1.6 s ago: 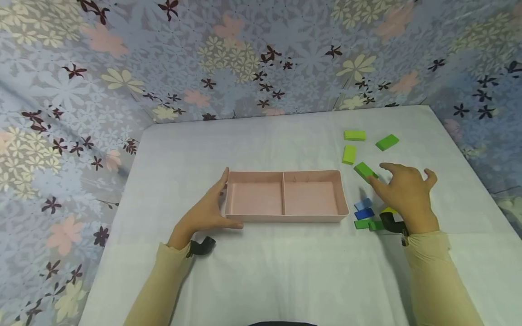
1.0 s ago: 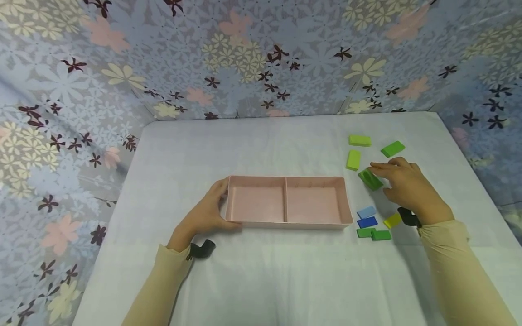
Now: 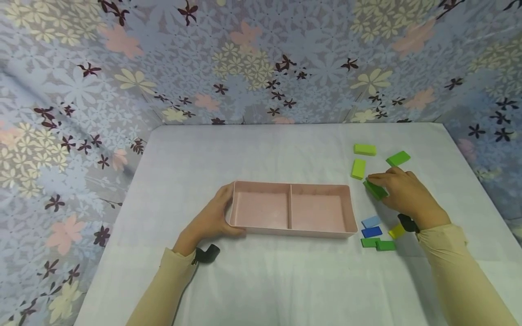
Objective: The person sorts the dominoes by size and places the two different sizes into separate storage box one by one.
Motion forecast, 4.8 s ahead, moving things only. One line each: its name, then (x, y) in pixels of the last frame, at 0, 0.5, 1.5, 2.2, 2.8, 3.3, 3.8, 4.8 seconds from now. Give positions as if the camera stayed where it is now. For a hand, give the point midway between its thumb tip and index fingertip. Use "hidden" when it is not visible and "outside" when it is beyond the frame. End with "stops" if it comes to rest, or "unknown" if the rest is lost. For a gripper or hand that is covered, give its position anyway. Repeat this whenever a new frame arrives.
green domino: (375, 189) (372, 192) (366, 192) (351, 192) (337, 195) (322, 199) (298, 207) (268, 209)
right hand: (381, 189) (378, 194) (370, 196) (356, 197) (343, 198) (327, 202) (301, 211) (273, 213)

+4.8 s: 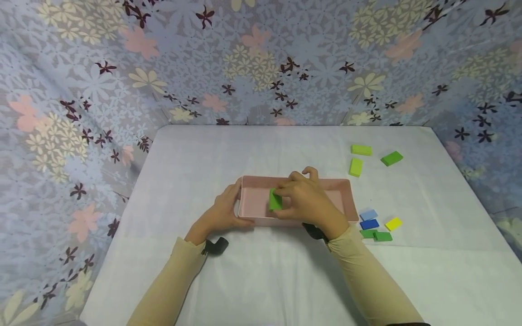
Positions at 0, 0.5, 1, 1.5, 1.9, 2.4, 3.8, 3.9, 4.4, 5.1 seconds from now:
green domino: (275, 200) (265, 196) (259, 194) (255, 197) (253, 198) (249, 199) (246, 205) stops
right hand: (279, 203) (270, 200) (263, 196) (261, 200) (260, 203) (257, 204) (252, 207) (253, 205) (330, 172) (371, 167)

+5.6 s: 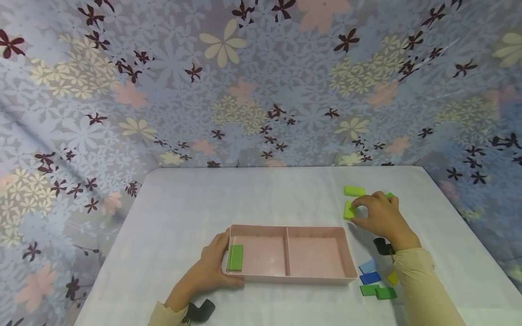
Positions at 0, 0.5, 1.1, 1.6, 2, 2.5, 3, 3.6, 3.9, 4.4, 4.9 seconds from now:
lime domino: (349, 211) (349, 210) (349, 210) (349, 210) (349, 210) (355, 211) (352, 214) (345, 214) (338, 219) (330, 221) (325, 223)
right hand: (357, 213) (357, 215) (355, 213) (355, 214) (355, 214) (362, 213) (360, 215) (351, 216) (345, 221) (336, 222) (331, 225)

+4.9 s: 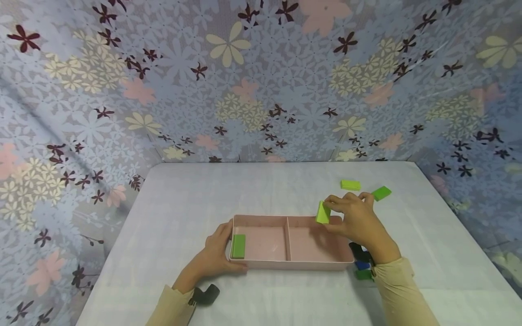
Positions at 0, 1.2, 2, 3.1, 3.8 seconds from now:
lime domino: (323, 213) (308, 225) (282, 233) (254, 236) (253, 241)
right hand: (329, 215) (313, 226) (288, 235) (260, 240) (262, 245)

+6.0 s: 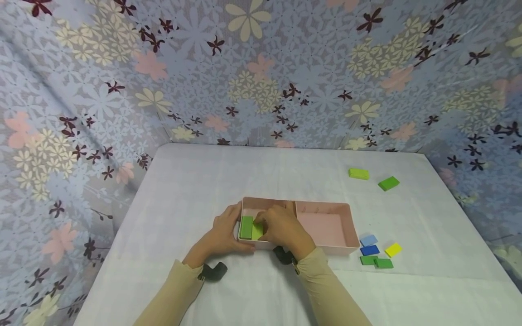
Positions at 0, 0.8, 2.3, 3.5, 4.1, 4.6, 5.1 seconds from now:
right hand: (263, 232) (270, 217) (349, 196) (373, 186) (383, 184) (387, 184) (389, 186)

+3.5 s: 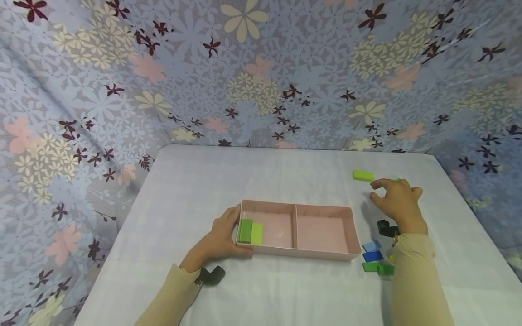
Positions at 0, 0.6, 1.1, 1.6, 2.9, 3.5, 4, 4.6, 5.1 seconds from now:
green domino: (397, 181) (391, 187) (393, 186) (393, 184) (393, 186) (392, 189) (369, 194) (363, 199) (350, 202)
right hand: (377, 189) (388, 186) (392, 187) (395, 189) (398, 191) (394, 194) (374, 200) (366, 205) (352, 209)

